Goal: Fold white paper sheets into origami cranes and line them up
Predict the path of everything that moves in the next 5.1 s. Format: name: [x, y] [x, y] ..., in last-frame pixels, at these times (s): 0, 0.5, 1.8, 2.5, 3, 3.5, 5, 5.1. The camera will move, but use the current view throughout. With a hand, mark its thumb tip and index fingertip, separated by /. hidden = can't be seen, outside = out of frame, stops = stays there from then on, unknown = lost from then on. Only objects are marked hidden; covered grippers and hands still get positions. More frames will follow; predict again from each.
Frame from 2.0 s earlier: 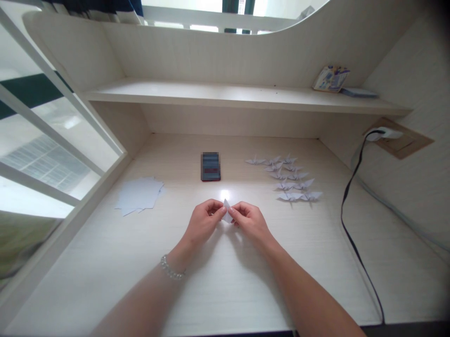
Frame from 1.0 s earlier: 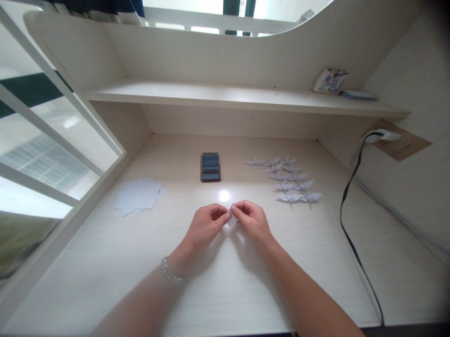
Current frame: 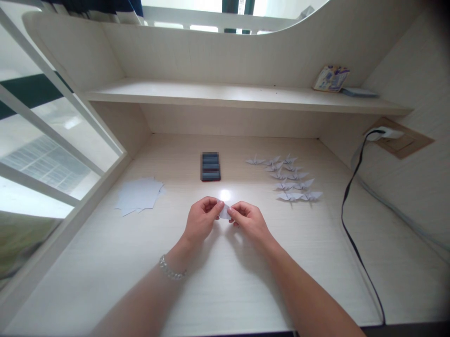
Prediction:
folded white paper: [225, 213] [230, 209] [227, 206] [229, 215] [231, 215] [229, 218] [233, 206] [232, 208]
left hand: [224, 205]/[222, 208] [224, 206]/[223, 208] [226, 208]/[225, 204] [226, 211]/[227, 212] [215, 210]/[217, 214] [228, 216]/[229, 221] [217, 205]/[219, 204] [223, 208]/[224, 205]
right hand: [229, 209]/[229, 215] [225, 214]/[230, 219] [235, 206]/[232, 202] [232, 210]/[230, 213] [239, 210]/[235, 213] [234, 218]/[230, 222] [240, 202]/[237, 206] [237, 204]/[235, 208]

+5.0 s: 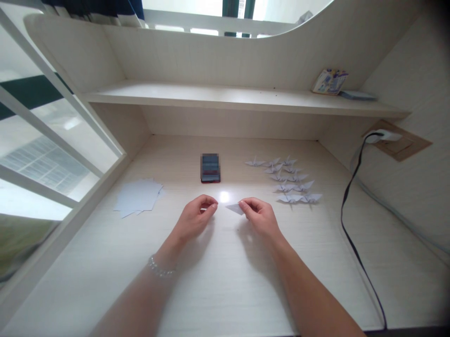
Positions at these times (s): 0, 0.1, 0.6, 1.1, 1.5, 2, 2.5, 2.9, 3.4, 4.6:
folded white paper: [234, 208] [233, 209] [231, 219] [229, 217] [228, 219] [233, 208] [229, 208] [228, 206] [227, 205] [230, 215]
left hand: [218, 206]/[219, 206] [224, 210]/[224, 207] [225, 214]/[228, 217] [225, 213]/[227, 216] [226, 214]/[228, 217] [229, 213]/[228, 206] [231, 214]/[229, 202] [230, 213]/[230, 204] [227, 211]/[223, 210] [230, 213]/[229, 213]
right hand: [241, 203]/[238, 208] [238, 205]/[235, 209] [234, 215]/[231, 218] [234, 213]/[231, 215] [233, 213]/[230, 218] [240, 202]/[237, 203] [236, 208]/[232, 203] [233, 211]/[234, 210] [230, 216]/[228, 209] [232, 210]/[231, 208]

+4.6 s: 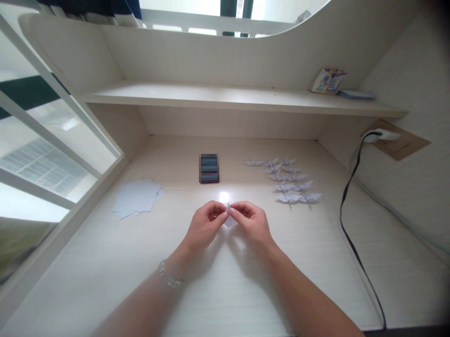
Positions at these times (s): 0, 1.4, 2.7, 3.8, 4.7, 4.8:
folded white paper: [229, 215] [228, 217] [223, 224] [224, 217] [228, 207] [227, 207]
left hand: [229, 213]/[228, 213] [228, 212]/[232, 208] [226, 211]/[226, 214] [224, 209]/[222, 213] [227, 213]/[222, 205] [228, 213]/[223, 205]
right hand: [231, 210]/[230, 208] [232, 210]/[234, 207] [225, 219]/[227, 224] [221, 222]/[225, 227] [232, 209]/[232, 203] [233, 208]/[233, 204]

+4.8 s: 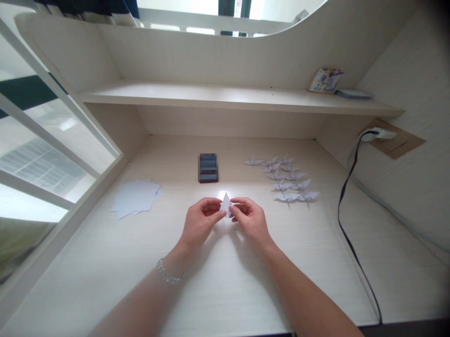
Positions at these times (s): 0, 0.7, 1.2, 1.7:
right hand: [231, 207]/[231, 203] [226, 216]/[228, 212] [224, 215]/[228, 223] [223, 216]/[229, 224]

